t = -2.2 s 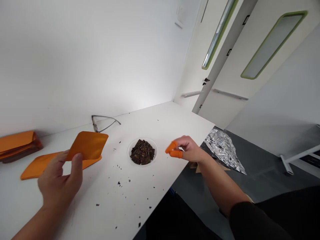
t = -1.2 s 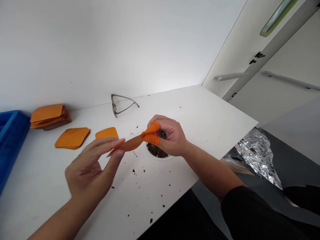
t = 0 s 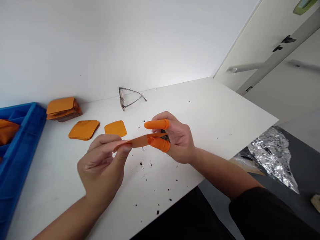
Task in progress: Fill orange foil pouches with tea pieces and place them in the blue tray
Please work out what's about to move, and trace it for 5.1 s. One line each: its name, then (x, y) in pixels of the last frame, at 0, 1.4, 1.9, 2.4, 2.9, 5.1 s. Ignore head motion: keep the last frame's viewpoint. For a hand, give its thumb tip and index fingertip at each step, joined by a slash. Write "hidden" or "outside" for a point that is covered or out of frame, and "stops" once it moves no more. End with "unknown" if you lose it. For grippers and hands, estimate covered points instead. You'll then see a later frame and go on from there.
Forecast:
orange foil pouch: (139, 141) (141, 143) (148, 148) (141, 170) (138, 166) (128, 154)
left hand: (130, 143)/(128, 144) (136, 143)/(138, 145) (156, 170)/(141, 124) (155, 202)/(153, 158) (130, 192)/(158, 142) (121, 191)/(134, 134)
right hand: (150, 141)/(145, 129) (151, 136)/(146, 132) (152, 146)/(159, 143) (150, 170)/(158, 160) (143, 168)/(148, 164) (156, 142)/(130, 147)

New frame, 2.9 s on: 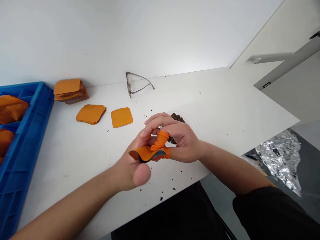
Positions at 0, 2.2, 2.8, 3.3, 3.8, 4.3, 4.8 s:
orange foil pouch: (147, 154) (137, 140) (138, 135) (140, 131) (153, 143) (141, 139) (141, 138)
left hand: (142, 181)/(169, 131) (131, 178)/(143, 120) (130, 164)/(141, 119) (132, 151)/(145, 120) (164, 148)/(155, 129) (149, 143)/(146, 134) (151, 141)/(146, 134)
right hand: (152, 156)/(157, 153) (166, 131)/(140, 133) (165, 134)/(142, 138) (159, 135)/(151, 143) (158, 143)/(155, 147) (186, 123)/(170, 121) (182, 132)/(173, 132)

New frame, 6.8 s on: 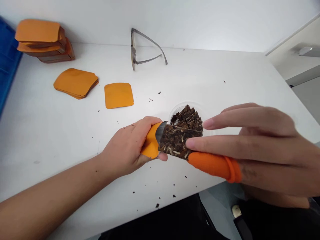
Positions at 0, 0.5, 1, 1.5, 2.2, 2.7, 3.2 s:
orange foil pouch: (154, 140) (156, 141) (157, 144) (155, 141) (154, 143) (163, 151) (160, 137)
square pressed tea piece: (194, 137) (180, 143) (173, 138) (165, 135) hidden hidden hidden
left hand: (168, 152)/(161, 128) (173, 153)/(164, 130) (175, 160)/(165, 132) (170, 153)/(166, 124) (169, 151)/(167, 122) (174, 167)/(180, 141) (159, 142)/(160, 136)

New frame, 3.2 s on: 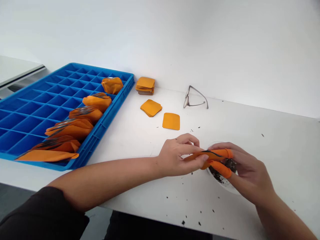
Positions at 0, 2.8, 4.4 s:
orange foil pouch: (206, 157) (106, 86) (113, 85)
left hand: (208, 158)/(206, 156) (197, 153)/(195, 152) (197, 149)/(196, 150)
right hand: (214, 162)/(211, 158) (115, 88)/(118, 85) (121, 84)/(118, 84)

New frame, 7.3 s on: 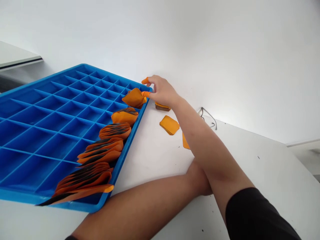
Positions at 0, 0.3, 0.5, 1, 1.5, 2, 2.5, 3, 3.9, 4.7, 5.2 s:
orange foil pouch: (186, 141) (186, 141) (186, 141) (193, 139) (248, 153) (258, 160) (313, 177) (257, 171) (249, 177) (269, 182) (263, 204)
orange foil pouch: hidden hidden hidden hidden (225, 145) (231, 146) (231, 151) stops
right hand: (145, 93)/(143, 84) (170, 95)/(170, 92) (186, 129)/(185, 118) (192, 146)/(193, 135) (243, 155)/(237, 155) (253, 163)/(249, 161) (317, 181)/(308, 179) (268, 183)/(272, 172) (265, 183)/(263, 175) (273, 204)/(277, 197) (280, 209)/(271, 206)

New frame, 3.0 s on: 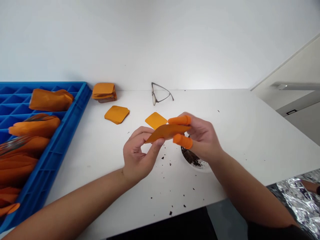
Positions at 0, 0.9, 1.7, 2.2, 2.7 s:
orange foil pouch: (168, 132) (166, 140) (180, 138) (170, 161) (165, 164)
left hand: (162, 137)/(163, 141) (168, 139)/(149, 149) (176, 180)/(163, 130) (178, 205)/(169, 157) (188, 204)/(195, 146)
right hand: (171, 141)/(169, 128) (177, 140)/(172, 133) (173, 159)/(186, 149) (176, 161)/(176, 161) (170, 160)/(168, 152)

